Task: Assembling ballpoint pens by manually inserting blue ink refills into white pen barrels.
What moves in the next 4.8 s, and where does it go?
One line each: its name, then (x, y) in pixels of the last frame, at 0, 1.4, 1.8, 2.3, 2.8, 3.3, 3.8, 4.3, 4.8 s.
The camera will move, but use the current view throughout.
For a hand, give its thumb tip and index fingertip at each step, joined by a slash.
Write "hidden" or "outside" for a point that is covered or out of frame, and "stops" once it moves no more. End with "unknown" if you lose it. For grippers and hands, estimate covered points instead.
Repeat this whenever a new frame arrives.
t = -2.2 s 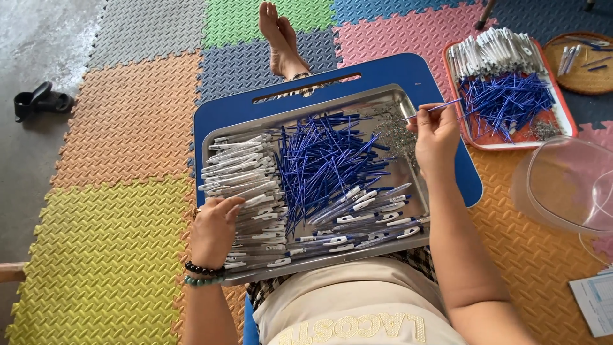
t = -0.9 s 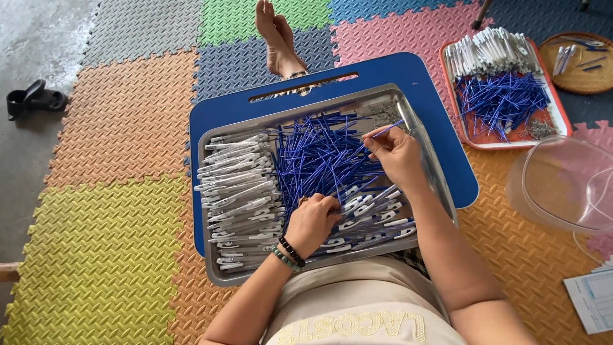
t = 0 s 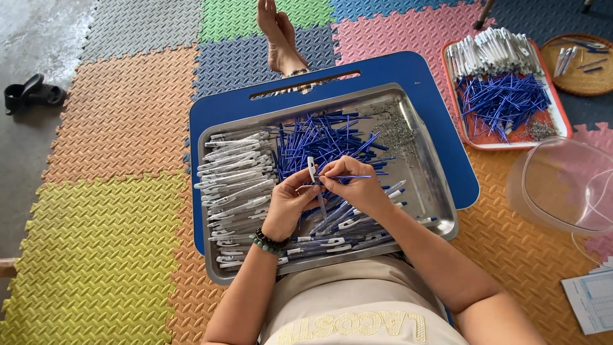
blue ink refill: (345, 177) (370, 157) (365, 158) hidden hidden hidden hidden hidden hidden
white pen barrel: (316, 186) (329, 207) (323, 218) (316, 214) (317, 214) (318, 218) (318, 221) (320, 216) (303, 178)
blue ink refill: hidden hidden hidden hidden hidden (330, 173) (337, 171) (347, 159) (329, 189)
left hand: (319, 188)/(316, 167) (332, 209)/(336, 187) (327, 216)/(329, 176) (316, 198)/(322, 178) (319, 197)/(326, 187) (319, 201)/(326, 190) (321, 204)/(327, 195) (322, 200)/(326, 188) (303, 183)/(317, 181)
right hand: (322, 181)/(329, 177) (345, 147)/(339, 151) (335, 163)/(337, 165) (336, 158)/(325, 155) (330, 172)/(323, 180) (332, 174)/(323, 173) (334, 172)/(329, 170) (342, 161)/(337, 159) (330, 172)/(316, 177)

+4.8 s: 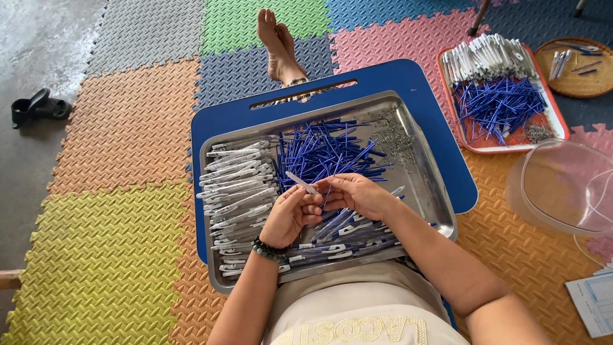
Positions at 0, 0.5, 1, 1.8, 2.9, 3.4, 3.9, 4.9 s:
white pen barrel: (303, 184) (264, 175) hidden hidden hidden hidden hidden hidden
blue ink refill: (328, 195) (343, 172) hidden hidden hidden (356, 198) (355, 156) (351, 149)
left hand: (302, 189)/(316, 187) (262, 179)/(276, 172) (222, 177)/(215, 174) (265, 190)/(247, 172) (245, 174)/(239, 161) (337, 213)/(337, 206) (337, 218)/(338, 208) (318, 195)/(317, 181)
right hand: (329, 178)/(315, 183) (336, 173)/(330, 164) (305, 166)/(300, 166) (277, 150)/(278, 150) (381, 142)/(391, 121) (359, 204)/(360, 197) (344, 163)/(344, 186) (335, 153)/(327, 162)

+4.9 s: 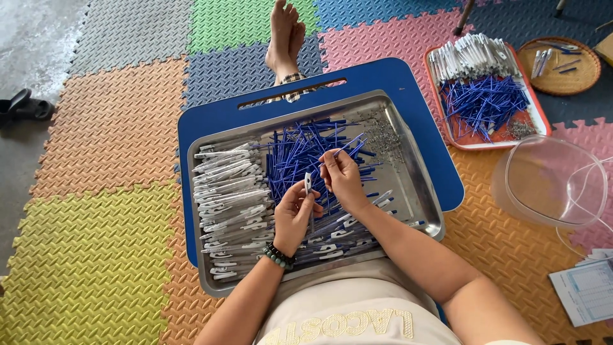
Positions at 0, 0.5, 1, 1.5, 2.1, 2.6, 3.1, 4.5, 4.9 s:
blue ink refill: (343, 148) (331, 148) (328, 145) (328, 145) (337, 143) (333, 162) (328, 170) (371, 141) hidden
white pen barrel: (310, 200) (317, 204) (317, 205) (317, 205) (312, 198) (303, 188) (304, 188) (315, 206) (316, 204)
left hand: (310, 195)/(309, 180) (319, 199)/(317, 185) (318, 199)/(318, 184) (318, 199)/(317, 185) (309, 194)/(307, 175) (305, 191)/(294, 169) (307, 191)/(295, 169) (318, 211)/(319, 185) (319, 205)/(316, 182)
right hand: (328, 152)/(319, 161) (314, 162)/(312, 171) (312, 162)/(311, 171) (313, 163)/(312, 171) (326, 148)/(319, 160) (303, 177)/(305, 172) (302, 178)/(306, 173) (347, 133)/(341, 141) (315, 155)/(322, 133)

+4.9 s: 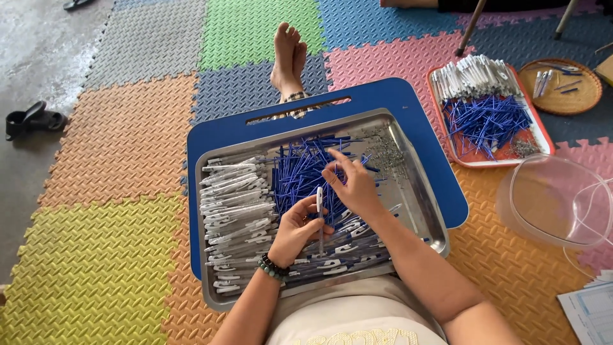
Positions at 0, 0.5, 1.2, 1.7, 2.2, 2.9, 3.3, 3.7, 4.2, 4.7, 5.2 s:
white pen barrel: (321, 219) (319, 221) (310, 217) (303, 208) (307, 200) (311, 183) (300, 189) (296, 209) hidden hidden hidden
blue ink refill: hidden hidden hidden hidden (325, 163) (334, 135) (331, 150) (343, 152) (408, 124) (383, 136) (383, 150)
left hand: (323, 221)/(321, 197) (318, 212)/(321, 209) (311, 204)/(317, 214) (305, 196)/(309, 214) (310, 191)/(312, 210) (314, 170)/(316, 195) (302, 176)/(305, 200) (300, 198)/(303, 217) (230, 256)/(244, 246) (252, 250)/(253, 236) (345, 234)/(344, 229)
right hand: (320, 171)/(328, 150) (316, 180)/(302, 185) (318, 175)/(307, 179) (313, 181)/(303, 183) (328, 157)/(317, 163) (342, 126)/(330, 126) (345, 134)/(334, 133) (339, 155)/(339, 142) (398, 129)/(395, 134) (373, 146)/(374, 149) (362, 155)/(364, 157)

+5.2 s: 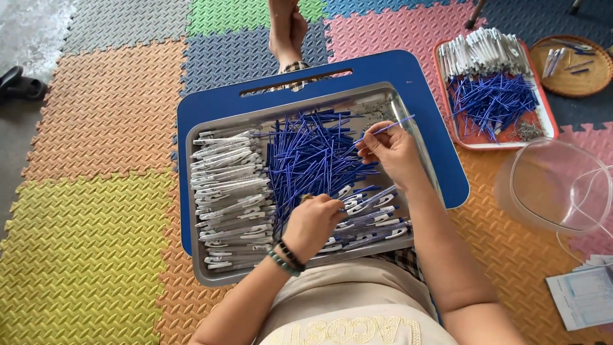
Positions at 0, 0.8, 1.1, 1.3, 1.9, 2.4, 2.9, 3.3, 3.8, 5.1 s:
blue ink refill: (387, 128) (347, 142) (339, 163) (343, 169) (338, 184) (337, 184) (354, 161) (359, 158) (395, 146) hidden
white pen barrel: hidden (299, 190) (298, 187) (307, 191) (309, 190) (310, 189) (315, 195) (318, 201) (318, 220) (302, 205)
blue pen plunger: hidden hidden hidden hidden hidden hidden (321, 160) (325, 164) (363, 139) hidden
left hand: (343, 214)/(342, 209) (276, 157)/(285, 155) (295, 180)/(289, 150) (302, 186)/(295, 160) (308, 191)/(300, 163) (308, 192)/(299, 165) (316, 195)/(315, 169) (319, 202)/(323, 177) (320, 219)/(328, 182) (306, 191)/(314, 183)
right hand: (364, 134)/(366, 135) (323, 150)/(327, 150) (312, 166)/(315, 162) (315, 173)/(318, 168) (308, 185)/(318, 183) (309, 183)/(316, 182) (323, 161)/(319, 152) (326, 152)/(322, 161) (378, 122)/(365, 126) (323, 154)/(320, 161)

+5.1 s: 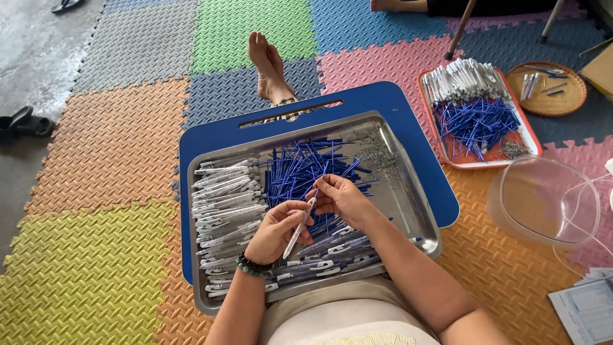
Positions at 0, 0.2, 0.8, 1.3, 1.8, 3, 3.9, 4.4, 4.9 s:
white pen barrel: (299, 228) (292, 224) (245, 213) hidden hidden hidden hidden hidden hidden
blue ink refill: (317, 191) (319, 190) (349, 155) (388, 125) (373, 149) (347, 180) (340, 203) (338, 205) (335, 218)
left hand: (302, 214)/(310, 206) (296, 210)/(304, 209) (230, 201)/(232, 190) (211, 225)/(202, 225) (321, 241)/(322, 235) (314, 212)/(312, 196) (309, 218)/(307, 197) stops
right hand: (318, 178)/(314, 186) (321, 179)/(318, 186) (352, 149)/(346, 154) (387, 121)/(380, 126) (371, 143)/(363, 154) (331, 184)/(333, 184) (314, 208)/(321, 205) (313, 209)/(319, 206) (311, 213)/(315, 213)

